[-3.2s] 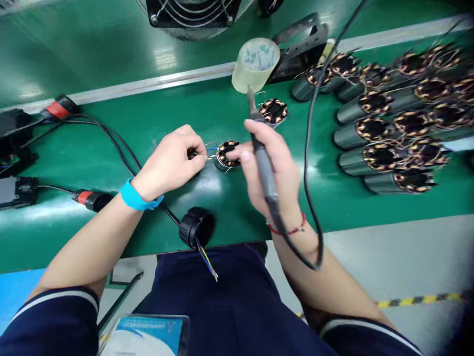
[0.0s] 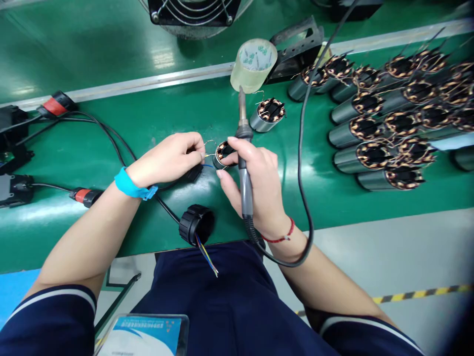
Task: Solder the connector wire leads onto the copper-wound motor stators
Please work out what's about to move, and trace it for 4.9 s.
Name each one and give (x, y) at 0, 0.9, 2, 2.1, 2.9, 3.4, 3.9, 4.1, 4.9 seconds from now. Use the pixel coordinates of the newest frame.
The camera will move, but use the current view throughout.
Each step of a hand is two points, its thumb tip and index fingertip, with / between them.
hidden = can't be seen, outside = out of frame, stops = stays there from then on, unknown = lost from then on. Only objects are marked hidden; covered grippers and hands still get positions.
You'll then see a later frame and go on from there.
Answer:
soldering iron: (245, 173) (250, 167) (262, 164) (261, 166) (274, 174) (266, 175) (256, 176) (257, 177) (255, 168)
copper-wound motor stator: (225, 155) (228, 152) (227, 155) (228, 155) (241, 151) (233, 152) (227, 152) stops
black connector cap with cable and leads: (191, 173) (196, 159) hidden hidden hidden hidden hidden hidden hidden
left hand: (199, 156)/(202, 162) (214, 159)/(210, 164) (205, 156)/(203, 154) (204, 159)/(202, 162) (197, 179)/(200, 170) (211, 170)/(215, 172) (213, 174)/(211, 181) (215, 176)/(216, 177) (208, 167)/(211, 174)
right hand: (219, 173)/(222, 140) (224, 164)/(230, 130) (236, 159)/(245, 129) (235, 162)/(247, 132) (246, 168)/(261, 134) (237, 171)/(248, 138) (229, 175)/(236, 143) (231, 176)/(235, 144) (233, 165)/(227, 136)

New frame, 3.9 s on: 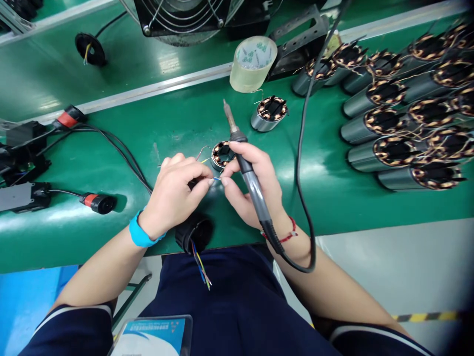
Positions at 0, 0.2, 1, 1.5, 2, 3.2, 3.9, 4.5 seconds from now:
soldering iron: (250, 180) (251, 180) (251, 171) (235, 155) (281, 222) (276, 222) (274, 217) (283, 222)
left hand: (210, 178)/(209, 185) (212, 180)/(214, 181) (205, 171)/(209, 178) (197, 153)/(202, 157) (195, 157)/(198, 163) stops
right hand: (225, 179)/(226, 148) (226, 180)/(225, 149) (230, 168)/(221, 140) (215, 153)/(213, 121) (239, 201)/(242, 185) (233, 201)/(236, 186) (241, 200)/(242, 183) (249, 205)/(247, 188)

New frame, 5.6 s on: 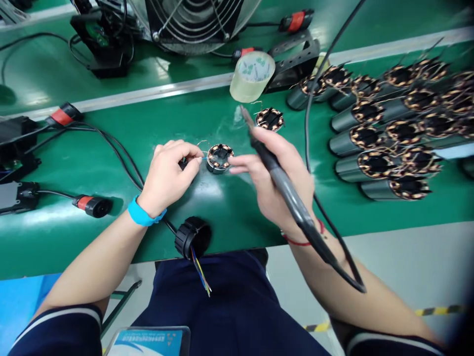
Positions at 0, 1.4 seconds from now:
copper-wound motor stator: (269, 121) (245, 139)
black connector cap with cable and leads: (183, 163) (147, 116)
left hand: (197, 158)/(200, 158) (185, 151)/(189, 154)

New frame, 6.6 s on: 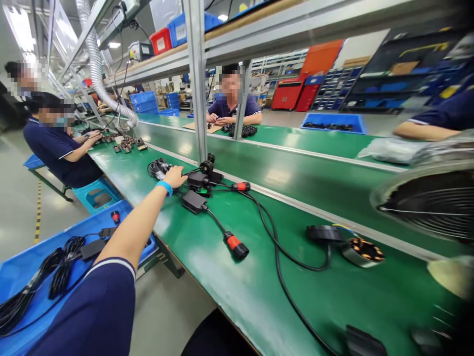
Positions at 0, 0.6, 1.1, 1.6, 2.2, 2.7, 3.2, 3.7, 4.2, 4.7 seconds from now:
black connector cap with cable and leads: (364, 343) (364, 343) (364, 343) (364, 343) (364, 343) (364, 343) (364, 343) outside outside outside
coiled black cable with adapter: (163, 172) (96, 193) (82, 265) (134, 265) hidden hidden hidden hidden hidden hidden
thin silver solder wire: hidden hidden hidden hidden (281, 171) (370, 221) (334, 237) (337, 246) (326, 229) (329, 225)
left hand: (188, 175)/(186, 170) (75, 167)/(82, 175) (80, 245)/(72, 238) (282, 184)/(287, 177) (319, 230)/(300, 235) outside outside outside outside outside

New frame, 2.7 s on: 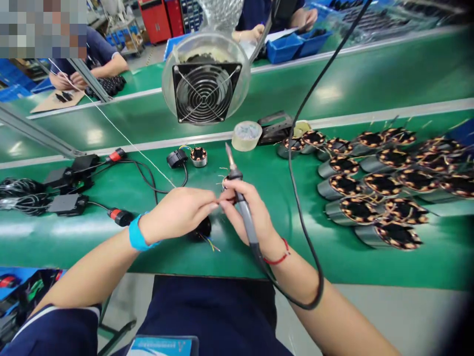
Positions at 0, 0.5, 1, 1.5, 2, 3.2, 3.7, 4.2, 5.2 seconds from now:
soldering iron: (244, 208) (246, 245) (237, 250) (238, 241) (236, 225) (246, 204) (241, 186) (233, 180) (270, 197)
copper-wound motor stator: (231, 185) (231, 185) (231, 185) (231, 185) (231, 185) (231, 185) (228, 184) (225, 181) (223, 179)
black connector cap with cable and leads: (200, 228) (200, 228) (198, 223) (201, 217) (208, 230) (207, 215) (204, 205) (203, 209) (202, 196)
thin silver solder wire: (133, 144) (119, 173) (127, 178) (127, 167) (131, 161) (146, 147) (143, 144) (148, 141) (148, 140)
left hand: (214, 205)/(207, 214) (183, 213)/(188, 217) (192, 235)/(197, 236) (202, 229)/(203, 232) (208, 219)/(212, 222) (207, 191)/(209, 196) (204, 183)/(204, 189) (208, 186)/(207, 192) (203, 176)/(204, 181)
right hand: (222, 203)/(221, 184) (227, 242)/(223, 216) (221, 250)/(216, 228) (214, 239)/(225, 217) (216, 219)/(225, 204) (225, 198)/(232, 178) (230, 186)/(227, 167) (213, 181)/(215, 162) (242, 187)/(243, 181)

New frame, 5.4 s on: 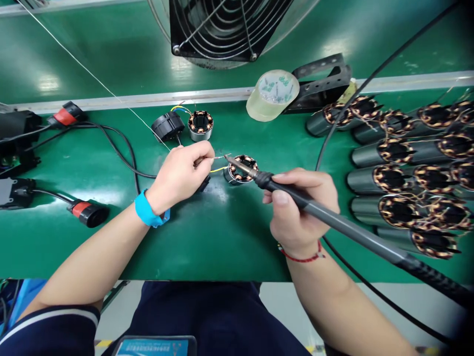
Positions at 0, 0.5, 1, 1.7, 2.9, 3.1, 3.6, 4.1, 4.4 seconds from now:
soldering iron: (326, 215) (320, 211) (320, 211) (321, 210) (320, 208) (301, 198) (262, 181) (250, 184) (267, 180)
copper-wound motor stator: (241, 170) (241, 170) (241, 170) (241, 170) (241, 170) (241, 170) (236, 173) (232, 175) (236, 174)
thin silver solder wire: (113, 95) (123, 103) (126, 105) (128, 107) (130, 109) (127, 108) (105, 94) (95, 93) (100, 62)
left hand: (206, 161)/(208, 169) (206, 161)/(210, 168) (208, 161)/(211, 169) (208, 160)/(212, 167) (209, 159)/(212, 166) (209, 159)/(212, 166) (208, 160)/(211, 165) (203, 156)/(205, 162) (224, 169)/(225, 175)
right hand: (273, 191)/(274, 180) (272, 189)/(272, 177) (268, 191)/(271, 176) (268, 190)/(274, 176) (265, 188)/(273, 163) (264, 184)/(279, 149) (234, 174)/(236, 144) (227, 172)/(225, 147) (230, 172)/(245, 142)

